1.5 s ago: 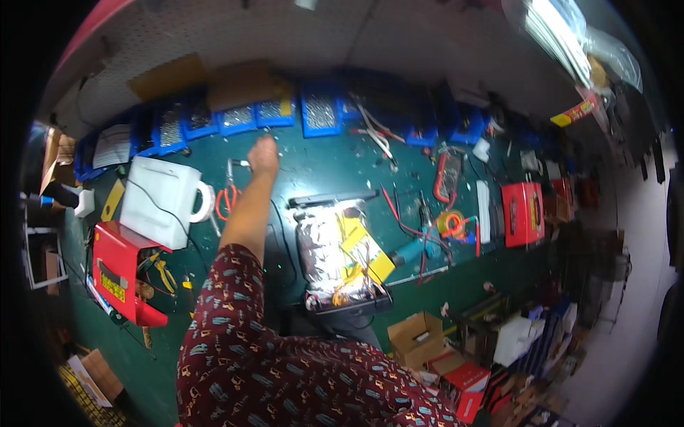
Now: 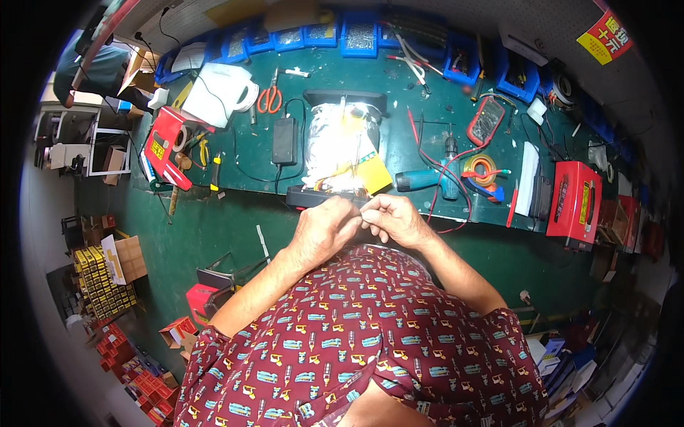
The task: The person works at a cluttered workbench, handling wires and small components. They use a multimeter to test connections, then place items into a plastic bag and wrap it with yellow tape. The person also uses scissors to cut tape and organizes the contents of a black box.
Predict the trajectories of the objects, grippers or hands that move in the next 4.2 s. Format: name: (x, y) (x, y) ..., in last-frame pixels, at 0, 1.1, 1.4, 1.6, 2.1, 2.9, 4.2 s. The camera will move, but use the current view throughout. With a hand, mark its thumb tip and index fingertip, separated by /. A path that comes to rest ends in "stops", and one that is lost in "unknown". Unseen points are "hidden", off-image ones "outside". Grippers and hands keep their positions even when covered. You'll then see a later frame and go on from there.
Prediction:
left hand: (355, 221)/(352, 215) (377, 237)/(370, 236) (387, 189)/(382, 187) (360, 169)/(357, 172) (354, 170)/(350, 171) stops
right hand: (367, 214)/(363, 217) (379, 168)/(376, 157) (372, 172)/(366, 164) stops

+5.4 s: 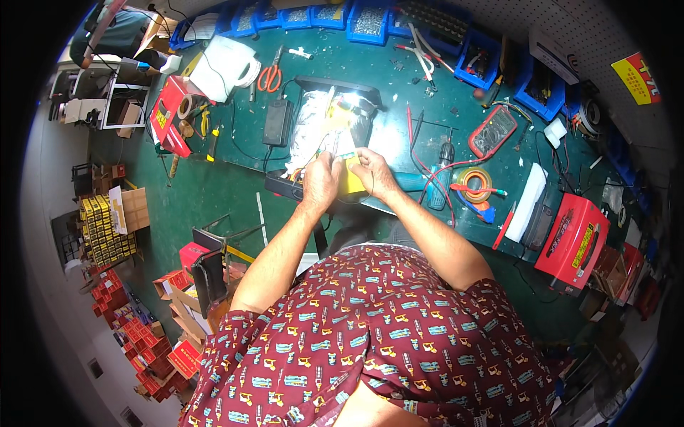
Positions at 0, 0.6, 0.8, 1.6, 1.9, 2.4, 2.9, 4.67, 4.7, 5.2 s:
black power adapter cable: (265, 162) (265, 162) (265, 162) (265, 162) (265, 162) (265, 162) (316, 211) (268, 173) stops
left hand: (340, 160)/(332, 166) (342, 161)/(332, 165) (342, 160)/(332, 165) (345, 157)/(336, 160) (348, 173)/(339, 165) (273, 200)/(277, 203) (297, 201)/(299, 198) (342, 216)/(346, 211) (342, 217)/(345, 211) (337, 216)/(340, 210)
right hand: (352, 166)/(347, 157) (352, 166)/(347, 156) (352, 166)/(346, 156) (355, 165)/(348, 156) (360, 168)/(358, 148) (375, 182)/(382, 159) (354, 208)/(356, 209) (364, 179)/(363, 176) (364, 180)/(363, 176) (360, 185)/(360, 182)

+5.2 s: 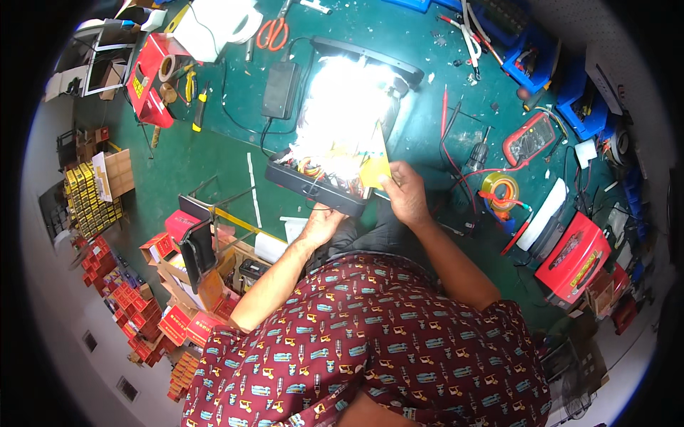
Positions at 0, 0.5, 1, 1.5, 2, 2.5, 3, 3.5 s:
black power adapter cable: (265, 149) (261, 152) (260, 150) (260, 151) (263, 150) (268, 156) (284, 167) (287, 169)
left hand: (348, 207)/(351, 199) (341, 216)/(342, 208) (341, 222)/(339, 204) (338, 216)/(337, 197) (347, 210)/(351, 200) (354, 201)/(359, 193) (365, 194)/(371, 198) (358, 198)/(356, 195)
right hand: (380, 178)/(379, 173) (377, 183)/(378, 179) (378, 180)/(379, 175) (380, 177)/(377, 167) (379, 173)/(375, 163) (382, 167)/(379, 154) (386, 166)/(391, 152) (385, 159)/(404, 139)

